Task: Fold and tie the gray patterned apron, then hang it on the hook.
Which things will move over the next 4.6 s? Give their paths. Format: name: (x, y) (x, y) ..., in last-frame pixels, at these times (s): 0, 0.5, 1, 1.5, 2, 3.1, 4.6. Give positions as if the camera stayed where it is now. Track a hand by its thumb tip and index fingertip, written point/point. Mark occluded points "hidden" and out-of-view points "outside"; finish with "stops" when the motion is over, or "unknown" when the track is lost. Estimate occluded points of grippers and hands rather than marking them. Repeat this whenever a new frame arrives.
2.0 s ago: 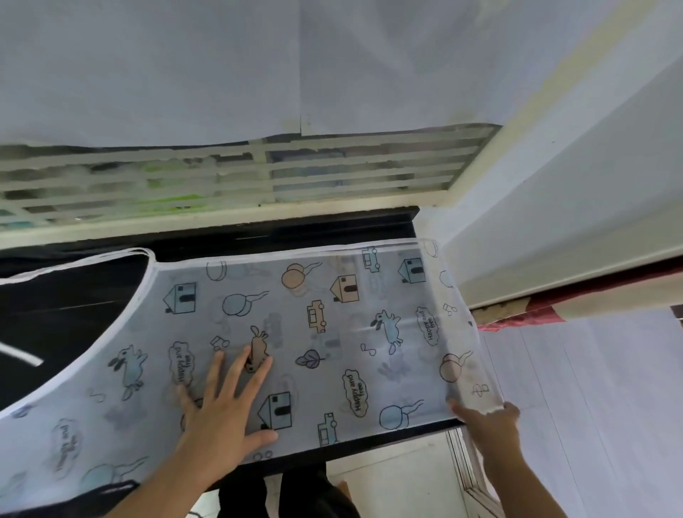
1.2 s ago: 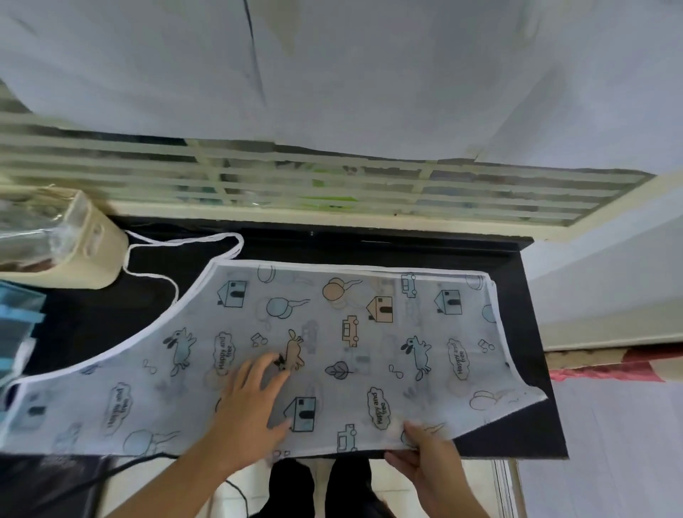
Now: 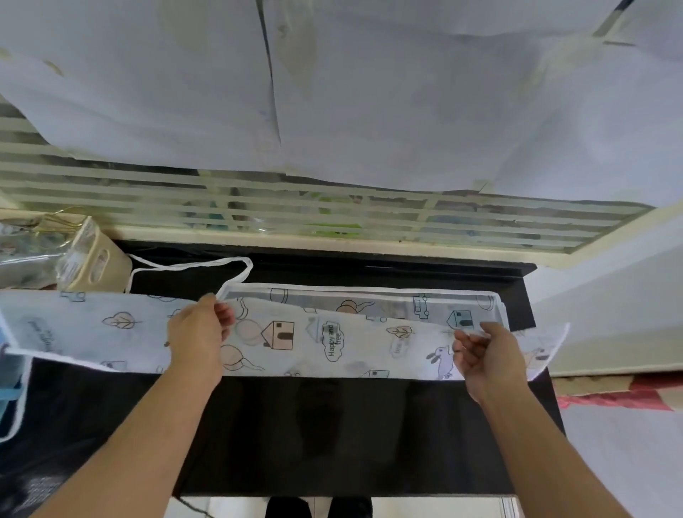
gray patterned apron: (293, 336) (303, 321) (319, 325) (311, 327) (308, 335) (332, 399) (369, 415)
left hand: (216, 298)/(227, 303) (236, 284)/(245, 290) (333, 348)/(325, 307) (318, 351)/(302, 298) (316, 365)/(299, 308) (325, 417)/(323, 372) (360, 433)/(353, 381)
right hand: (478, 327)/(466, 333) (462, 281)/(442, 285) (388, 352)/(396, 318) (382, 354)/(389, 314) (385, 391)/(374, 372) (357, 420)/(361, 374) (448, 413)/(454, 379)

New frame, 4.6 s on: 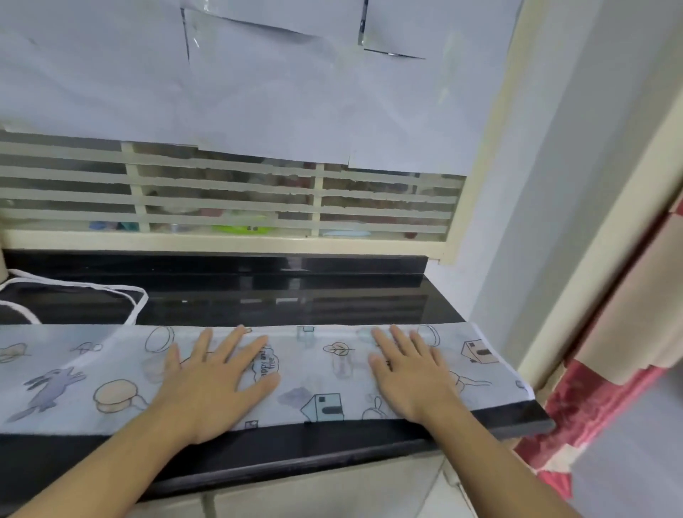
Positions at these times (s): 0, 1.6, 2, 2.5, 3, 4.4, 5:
gray patterned apron: (288, 376) (204, 382) (193, 385) (189, 377) (186, 370) (259, 374) (267, 376)
left hand: (274, 375)/(266, 334) (295, 373)/(268, 330) (161, 320)/(137, 313) (141, 265)/(141, 272) (198, 437)/(174, 461) (275, 385)/(258, 338) (315, 394)/(287, 338)
right hand: (378, 354)/(378, 325) (465, 372)/(483, 327) (281, 370)/(278, 369) (284, 370)/(280, 364) (286, 368)/(284, 370) (426, 352)/(417, 349) (431, 365)/(438, 332)

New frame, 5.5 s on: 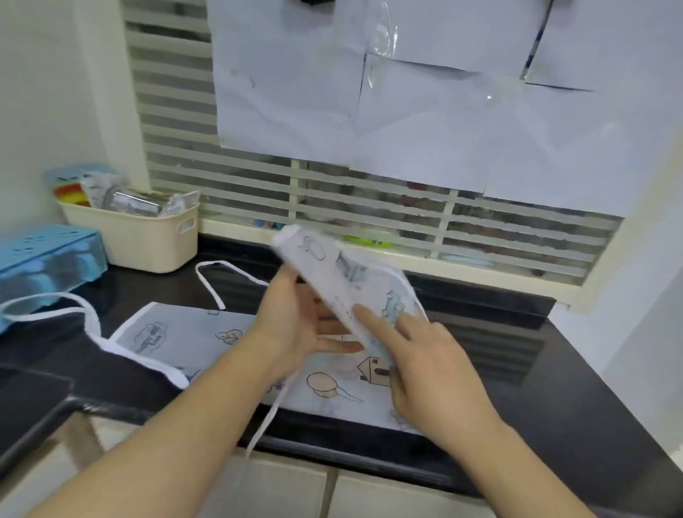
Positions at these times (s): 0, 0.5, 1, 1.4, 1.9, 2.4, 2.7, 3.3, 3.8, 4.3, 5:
gray patterned apron: (331, 347) (280, 361) (276, 363) (343, 359) (353, 374) (357, 376) (352, 380) (346, 378) stops
left hand: (311, 253)/(359, 283) (228, 346)/(235, 335) (201, 343)/(219, 341) (257, 336)/(268, 335) (258, 355)/(243, 321) (344, 377)/(330, 334) (341, 380)/(326, 336) (321, 372)/(306, 331) (321, 371)/(307, 330) (324, 370)/(309, 330) (386, 387)/(386, 345)
right hand: (402, 369)/(362, 303) (401, 424)/(371, 362) (401, 384)/(413, 388) (501, 406)/(507, 399) (513, 419)/(508, 405) (406, 337)/(402, 307) (397, 364)/(396, 336) (460, 379)/(467, 349) (526, 365)/(481, 330) (500, 359)/(468, 344) (457, 394)/(457, 361)

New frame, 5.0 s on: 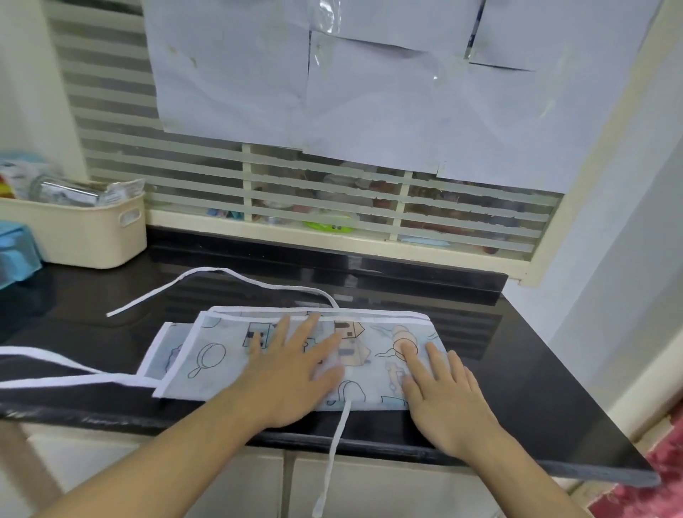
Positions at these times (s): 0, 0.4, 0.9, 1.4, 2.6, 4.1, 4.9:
gray patterned apron: (304, 358) (304, 360) (345, 352) (365, 355) (293, 347) (293, 354) (309, 358)
left hand: (340, 367)/(341, 326) (351, 386)/(337, 336) (389, 387)/(372, 334) (331, 357)/(324, 320) (257, 321)/(257, 295) (305, 334)/(304, 302) (336, 355)/(306, 310)
right hand: (409, 368)/(411, 338) (424, 375)/(445, 369) (486, 358)/(478, 369) (463, 374)/(454, 353) (332, 385)/(330, 341) (314, 341)/(321, 310) (383, 372)/(401, 387)

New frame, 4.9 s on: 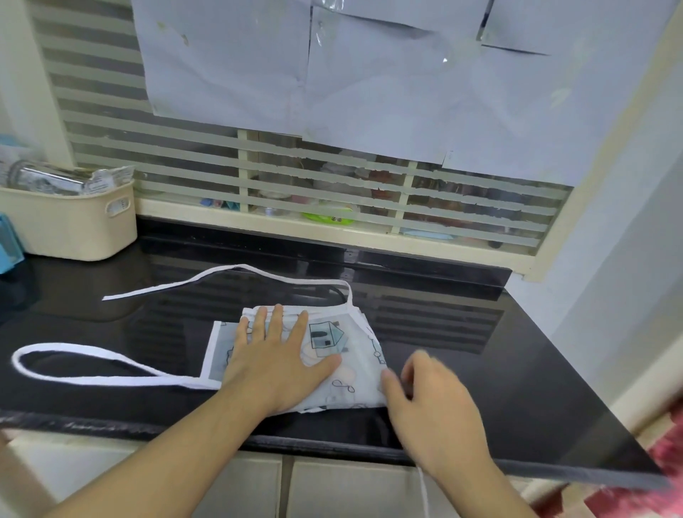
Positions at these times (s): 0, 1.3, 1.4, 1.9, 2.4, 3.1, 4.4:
gray patterned apron: (309, 358) (302, 358) (307, 358) (299, 354) (284, 353) (260, 353) (261, 356)
left hand: (338, 354)/(305, 307) (307, 363)/(300, 316) (309, 361)/(301, 315) (309, 360)/(298, 316) (297, 363)/(283, 316) (244, 317)/(255, 330) (274, 345)/(270, 307)
right hand: (387, 374)/(406, 389) (344, 355)/(367, 330) (350, 367)/(381, 361) (319, 365)/(325, 340) (312, 389)/(284, 328) (283, 437)/(259, 360) (275, 340)/(279, 313)

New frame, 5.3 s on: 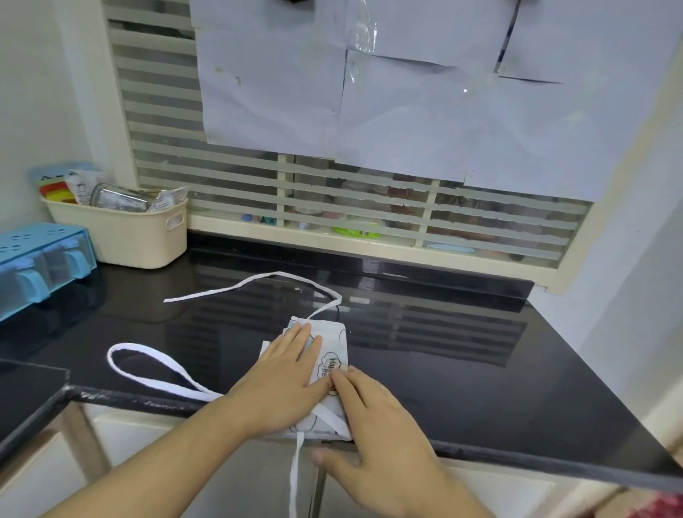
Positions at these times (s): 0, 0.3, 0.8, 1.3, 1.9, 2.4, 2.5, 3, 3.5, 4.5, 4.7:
gray patterned apron: (315, 379) (313, 397) (318, 398) (321, 405) (328, 391) (355, 371) (366, 360) (388, 286) (406, 277) (415, 286) (399, 312)
left hand: (333, 371)/(319, 328) (264, 365)/(295, 359) (284, 462)/(262, 366) (309, 479)/(312, 389) (317, 414)/(318, 420) (351, 379)/(324, 426) (358, 365)/(333, 408) (384, 286)/(371, 268) (367, 271)/(340, 263) (430, 367)/(399, 322) (387, 312)/(387, 297)
right hand: (315, 447)/(329, 366) (360, 433)/(336, 393) (369, 421)/(345, 416) (362, 424)/(339, 411) (355, 401)/(341, 400) (374, 360)/(365, 365) (384, 355)/(372, 345) (395, 285)/(403, 263) (415, 277)/(427, 266) (430, 284)/(437, 272) (410, 307)/(424, 300)

